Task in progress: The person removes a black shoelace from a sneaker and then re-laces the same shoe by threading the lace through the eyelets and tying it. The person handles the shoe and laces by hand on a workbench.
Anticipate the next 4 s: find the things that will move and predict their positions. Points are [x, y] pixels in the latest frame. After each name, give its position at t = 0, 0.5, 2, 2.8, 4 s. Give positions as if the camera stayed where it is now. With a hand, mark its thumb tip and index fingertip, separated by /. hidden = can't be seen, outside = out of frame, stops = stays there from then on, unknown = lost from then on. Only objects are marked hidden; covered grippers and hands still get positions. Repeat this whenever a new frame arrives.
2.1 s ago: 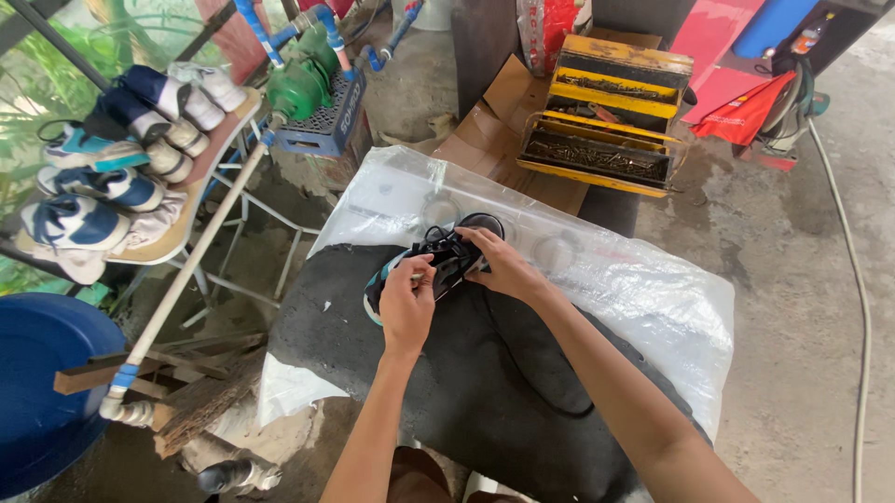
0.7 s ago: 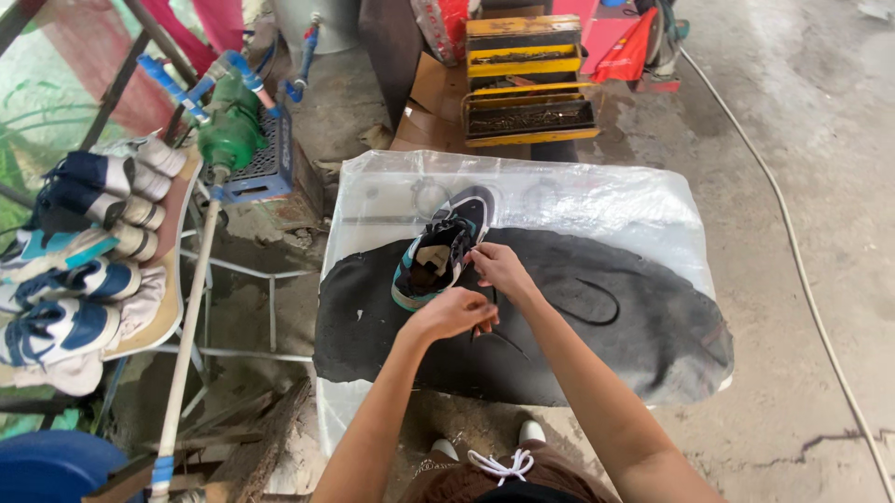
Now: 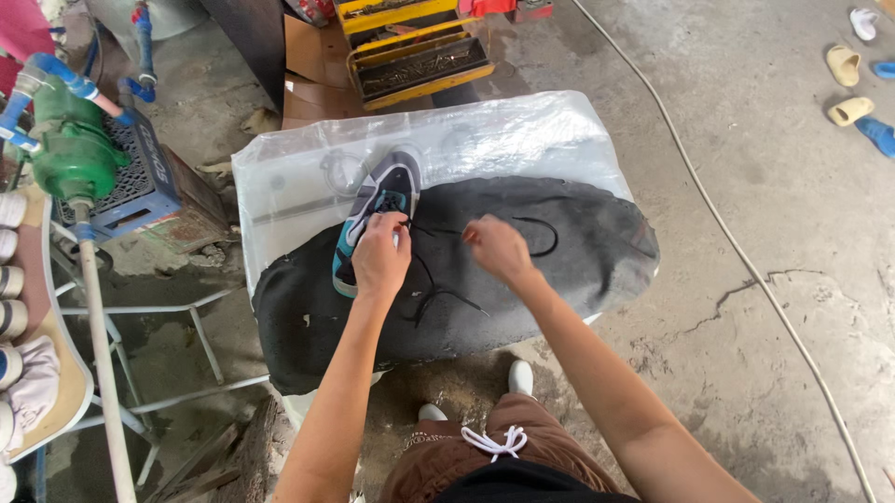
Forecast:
black, grey and teal sneaker: [380, 210] [389, 225] [391, 219] [383, 230] [392, 246]
black shoelace: [431, 265] [480, 248] [425, 252] [411, 254] [433, 275]
left hand: [404, 228]/[402, 220] [426, 244]/[428, 236] [389, 229]/[379, 207] [381, 210]/[372, 208] [386, 221]/[380, 219]
right hand: [474, 241]/[466, 238] [534, 228]/[532, 226] [408, 197]/[404, 192] [390, 204]/[386, 198] [396, 211]/[392, 206]

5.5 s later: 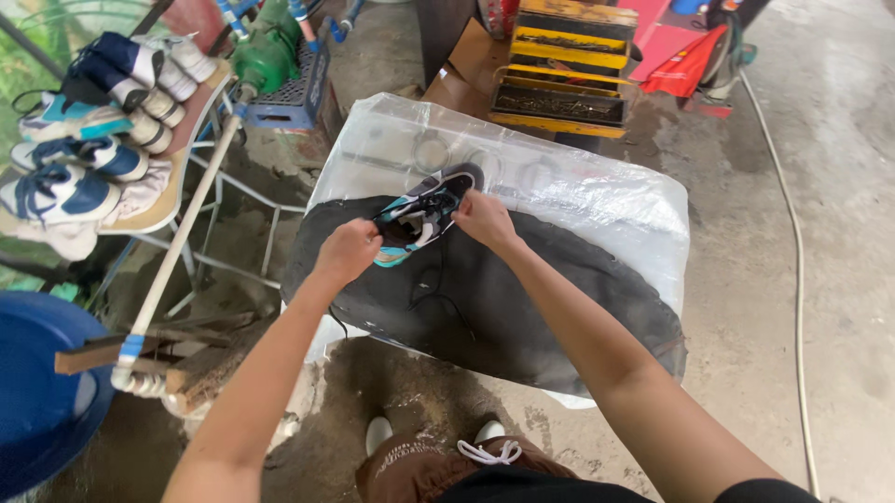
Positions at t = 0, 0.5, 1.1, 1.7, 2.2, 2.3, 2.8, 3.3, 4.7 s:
black, grey and teal sneaker: [424, 217] [431, 219] [433, 218] [432, 236] [428, 242] [423, 248] [446, 236] [454, 216] [451, 237]
black shoelace: [443, 263] [446, 284] [459, 271] [439, 298] [475, 258] [477, 259] [518, 297] [493, 305] [446, 222]
left hand: [380, 238]/[374, 237] [416, 211]/[412, 203] [379, 167]/[384, 171] [423, 238]/[418, 217] [395, 231]/[386, 216] [393, 235]/[384, 223] [411, 203]/[404, 201] [431, 228]/[435, 199] [443, 262]/[437, 274]
right hand: [456, 215]/[466, 213] [440, 246]/[441, 255] [496, 242]/[482, 250] [435, 249]/[451, 253] [503, 254]/[513, 240] [512, 257]/[529, 243] [551, 228]/[558, 228] [456, 239]/[490, 246] [477, 222]/[475, 215]

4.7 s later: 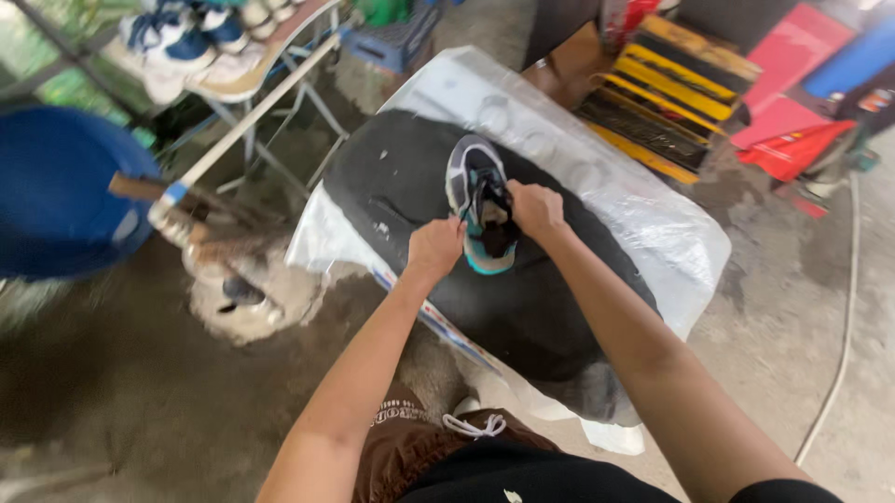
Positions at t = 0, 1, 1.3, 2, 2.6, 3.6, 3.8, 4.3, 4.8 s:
black, grey and teal sneaker: [481, 204] [507, 222] [507, 222] [507, 222] [509, 222] [512, 222] [514, 221] stops
black shoelace: [482, 189] [529, 212] [512, 195] [489, 216] [490, 207] [499, 204] [499, 212] [505, 215] [507, 204]
left hand: [464, 223]/[455, 233] [470, 268]/[462, 273] [457, 223]/[455, 216] [454, 230]/[449, 229] [475, 209]/[478, 214] [487, 217]/[464, 209] [493, 230]/[471, 211] [488, 225]/[484, 216] [488, 208]/[484, 209]
right hand: [512, 201]/[513, 195] [573, 210]/[586, 207] [522, 191]/[523, 182] [501, 212]/[505, 209] [497, 197]/[496, 202] [512, 209]/[519, 205] [513, 230]/[515, 200] [528, 232]/[526, 216] [526, 204]/[535, 210]

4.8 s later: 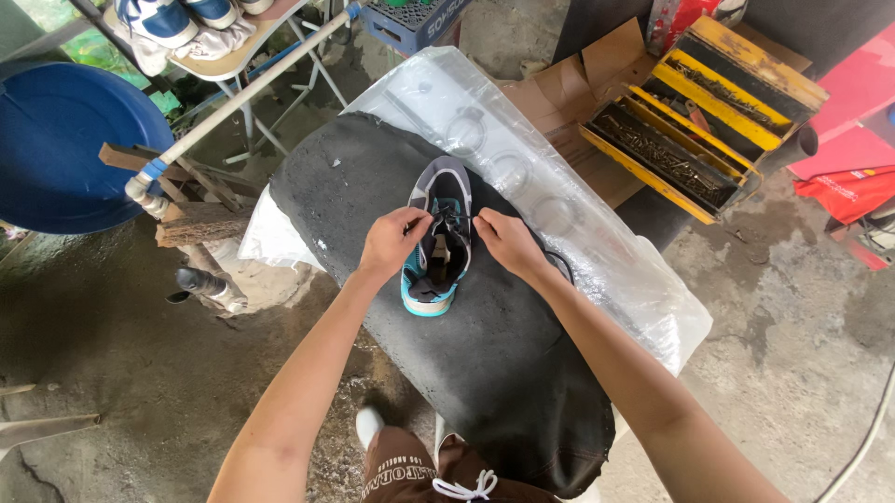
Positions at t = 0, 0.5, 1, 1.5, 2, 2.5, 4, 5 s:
black, grey and teal sneaker: [438, 238] [415, 216] [389, 164] [383, 147] [377, 152] [377, 152] [377, 152] [394, 170]
black shoelace: [453, 219] [446, 221] [444, 200] [448, 204] [477, 203] [453, 201] [499, 183] [443, 197]
left hand: [428, 221]/[426, 220] [441, 244]/[422, 220] [417, 208]/[425, 191] [425, 218]/[427, 213] [428, 197]/[423, 208] [464, 163]/[471, 158] [440, 223]/[445, 236] [428, 205]/[422, 202]
right hand: [473, 222]/[486, 229] [455, 237]/[481, 223] [461, 230]/[466, 213] [461, 235]/[470, 223] [516, 201]/[526, 190] [449, 205]/[444, 200] [545, 193]/[538, 196] [457, 204]/[458, 198]

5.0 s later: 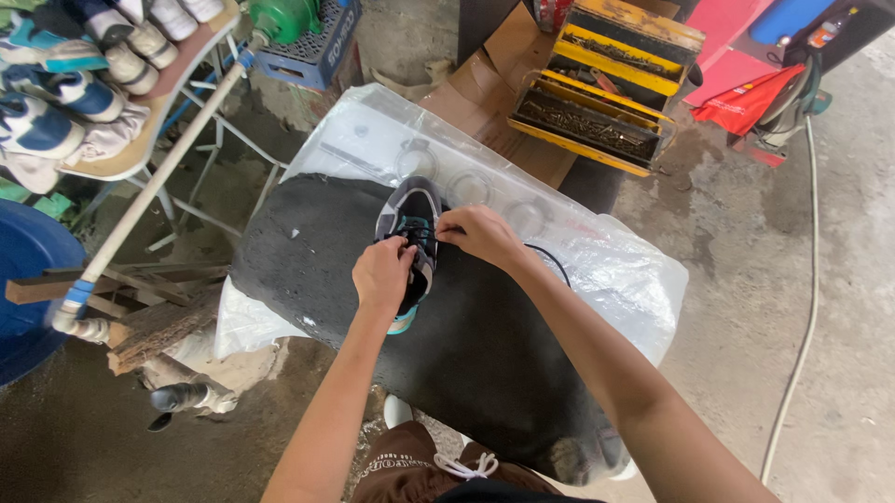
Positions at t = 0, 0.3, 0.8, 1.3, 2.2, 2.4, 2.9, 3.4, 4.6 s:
black, grey and teal sneaker: [408, 246] [409, 240] [402, 235] [405, 230] [404, 221] [405, 218] [403, 221] [409, 218] [410, 230]
left hand: [413, 246]/[405, 243] [413, 241]/[408, 241] [416, 241]/[411, 242] [417, 243]/[414, 239] [422, 245]/[417, 246] [421, 245]/[416, 244] [417, 253]/[409, 216] [413, 252]/[411, 238] [416, 247]/[409, 251]
right hand: [442, 237]/[442, 231] [440, 248]/[439, 242] [439, 220]/[441, 218] [425, 228]/[423, 225] [435, 233]/[431, 230] [435, 232]/[430, 229] [443, 231]/[439, 224] [435, 250]/[431, 245] [428, 233]/[424, 230]

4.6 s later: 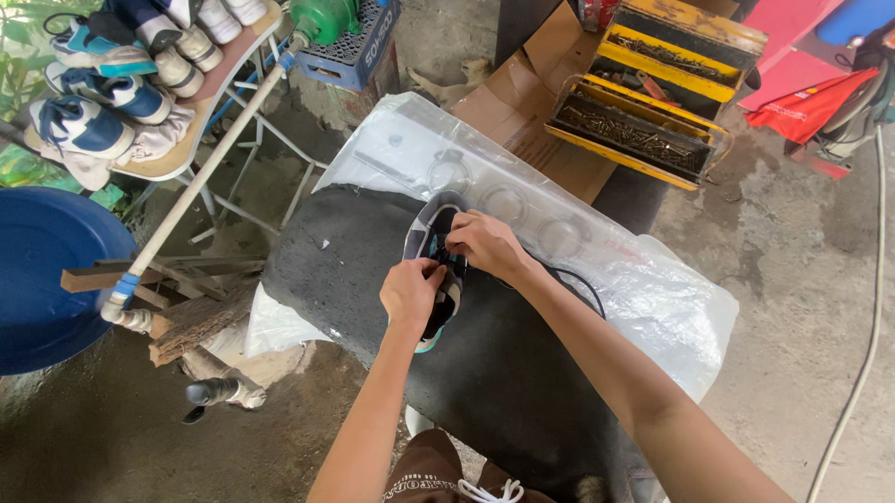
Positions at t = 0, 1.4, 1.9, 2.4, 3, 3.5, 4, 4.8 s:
black shoelace: [450, 258] [444, 266] [444, 276] [463, 312] [490, 326] [478, 328] [549, 267] [577, 278]
left hand: [442, 266]/[436, 269] [434, 269]/[436, 264] [450, 293]/[429, 248] [436, 303]/[439, 274] [432, 285]/[434, 268] [433, 276]/[422, 244] [433, 250]/[429, 241] [515, 352]/[527, 347]
right hand: [455, 253]/[451, 249] [453, 275]/[441, 254] [466, 259]/[465, 256] [472, 319]/[471, 319] [529, 346]/[516, 331] [452, 271]/[460, 262] [468, 300]/[463, 299] [583, 347]/[602, 340]

